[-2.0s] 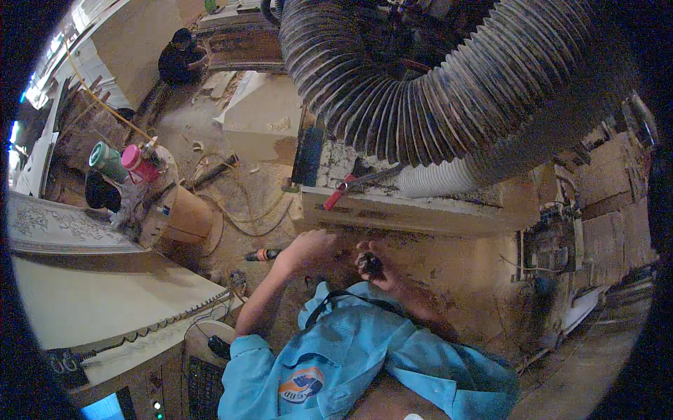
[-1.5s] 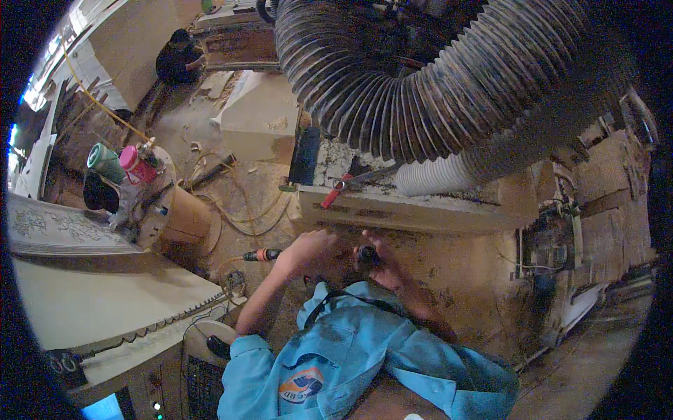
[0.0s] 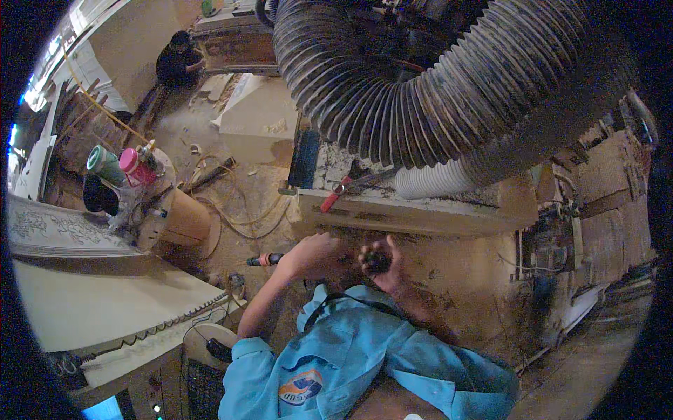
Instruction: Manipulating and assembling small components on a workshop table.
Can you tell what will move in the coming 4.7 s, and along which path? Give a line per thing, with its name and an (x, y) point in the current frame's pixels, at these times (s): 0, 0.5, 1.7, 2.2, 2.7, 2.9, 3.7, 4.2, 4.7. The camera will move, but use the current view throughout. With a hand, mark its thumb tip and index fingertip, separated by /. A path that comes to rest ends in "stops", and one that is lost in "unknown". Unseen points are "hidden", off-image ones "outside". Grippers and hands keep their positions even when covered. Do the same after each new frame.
black round metal collet nut: (377, 261) (389, 259) (366, 273) (365, 264) (380, 272) (376, 272) (367, 268) (377, 264) (377, 267)
left hand: (345, 263)/(336, 259) (347, 262)/(341, 257) (346, 270)/(337, 265) (346, 264)/(337, 261) (359, 264)/(351, 262) (365, 267)/(355, 263) (364, 268)/(353, 263) stops
right hand: (396, 238)/(378, 242) (398, 239)/(383, 246) (377, 243)/(361, 257) (376, 237)/(364, 253) (386, 238)/(373, 255) (382, 245)/(372, 263) (380, 240)/(361, 252) (382, 238)/(366, 251) (385, 238)/(370, 254)

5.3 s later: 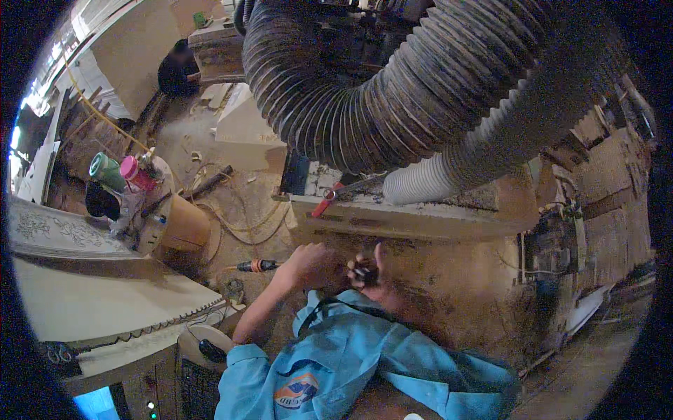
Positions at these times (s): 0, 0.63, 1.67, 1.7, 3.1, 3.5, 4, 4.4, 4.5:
black round metal collet nut: (366, 274) (360, 274) (354, 273) (356, 272) (368, 261) (361, 259) (355, 266) (360, 263) (365, 262)
air blow gun with orange and black hose coupler: (262, 266) (262, 265) (265, 263) (265, 262) (247, 252) (256, 256) stops
left hand: (338, 270)/(330, 267) (342, 273)/(329, 270) (342, 270)/(335, 269) (342, 269)/(335, 267) (326, 258)/(320, 254) (332, 267)/(327, 263) (335, 265)/(325, 261) (333, 265)/(325, 263) (332, 263)/(329, 259)
right hand: (374, 247)/(358, 260) (372, 245)/(357, 263) (372, 246)/(355, 262) (371, 246)/(354, 261) (378, 239)/(362, 248) (380, 239)/(359, 245) (364, 243)/(351, 255) (369, 244)/(356, 251) (374, 242)/(361, 249)

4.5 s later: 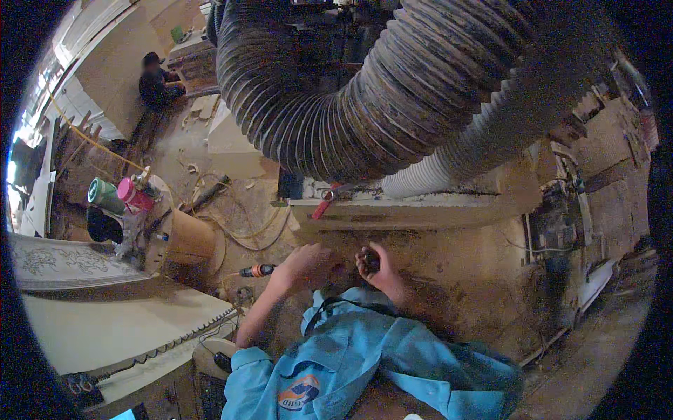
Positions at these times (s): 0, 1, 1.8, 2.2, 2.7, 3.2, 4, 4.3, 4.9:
black round metal collet nut: (369, 260) (375, 251) (372, 257) (370, 261) (362, 259) (364, 264) (357, 260) (361, 259) (353, 254)
air blow gun with orange and black hose coupler: (261, 271) (264, 272) (270, 272) (277, 270) (273, 277) (270, 277) (265, 277) stops
left hand: (335, 266)/(332, 262) (335, 251)/(329, 250) (355, 262)/(340, 263) (361, 266)/(355, 257) (356, 273)/(345, 270) (354, 273)/(344, 266) (352, 273)/(341, 267) (346, 271)/(339, 266) (342, 266)/(332, 263)
right hand: (376, 240)/(364, 248) (387, 234)/(377, 238) (383, 234)/(369, 241) (367, 260)/(370, 238) (377, 237)/(357, 248) (377, 248)/(356, 252) (371, 237)/(352, 246) (378, 234)/(357, 241) (371, 236)/(356, 243)

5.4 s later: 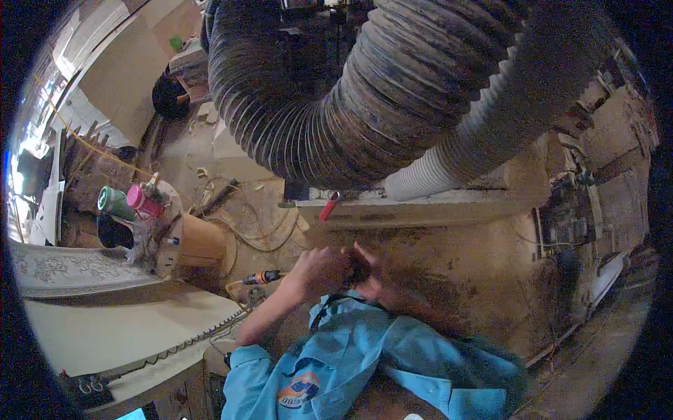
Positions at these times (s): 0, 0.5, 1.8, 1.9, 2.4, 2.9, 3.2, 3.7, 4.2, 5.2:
black round metal collet nut: (357, 268) (358, 262) (369, 267) (366, 266) (368, 260) (370, 266) (367, 267) (367, 264) (367, 267) (387, 247)
left hand: (343, 272)/(336, 267) (344, 267)/(335, 265) (356, 270)/(349, 261) (353, 269)/(345, 263) (355, 272)/(346, 267) (360, 268)/(351, 266) (361, 264)/(351, 263) (355, 269)/(346, 267) (357, 267)/(349, 268) (380, 264)/(383, 256)
right hand: (358, 249)/(346, 254) (363, 248)/(351, 247) (371, 254)/(361, 242) (372, 249)/(356, 245) (376, 238)/(359, 247) (377, 243)/(361, 251) (373, 242)/(359, 249) (375, 241)/(355, 248) (381, 246)/(359, 245) (383, 229)/(381, 238)

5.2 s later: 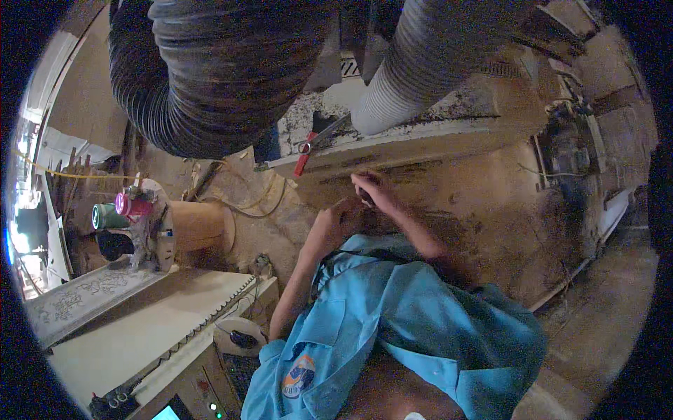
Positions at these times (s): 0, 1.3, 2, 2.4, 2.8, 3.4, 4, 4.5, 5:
black round metal collet nut: (365, 194) (356, 179) (343, 181) (345, 172) (344, 177) (338, 175) (338, 182) (347, 173) (337, 181)
left hand: (356, 216)/(359, 206) (360, 200)/(357, 195) (340, 198)/(337, 190) (337, 202)/(333, 192) (342, 196)/(336, 183) (330, 196)/(331, 186) (334, 198)/(332, 188) (348, 207)/(335, 185) (336, 200)/(336, 190)
right hand: (357, 176)/(357, 185) (353, 162)/(350, 168) (337, 164)/(329, 173) (346, 151)/(340, 162) (344, 153)/(339, 166) (342, 155)/(336, 166) (341, 162)/(337, 170) (352, 156)/(345, 166) (335, 166)/(331, 176)

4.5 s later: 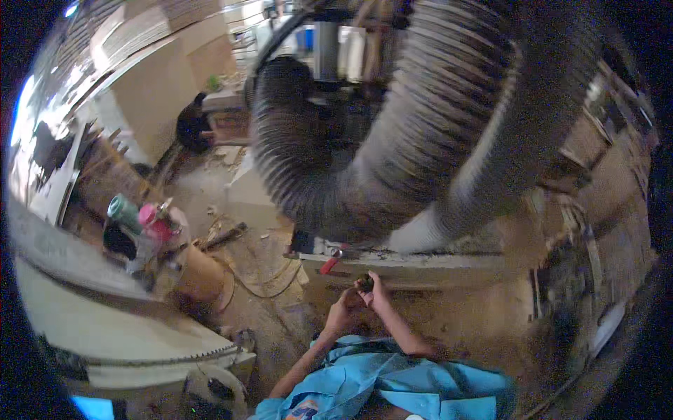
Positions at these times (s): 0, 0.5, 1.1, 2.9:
right hand: (374, 270)/(365, 277) (359, 274)/(353, 282) (373, 273)/(369, 279) (376, 271)/(373, 278)

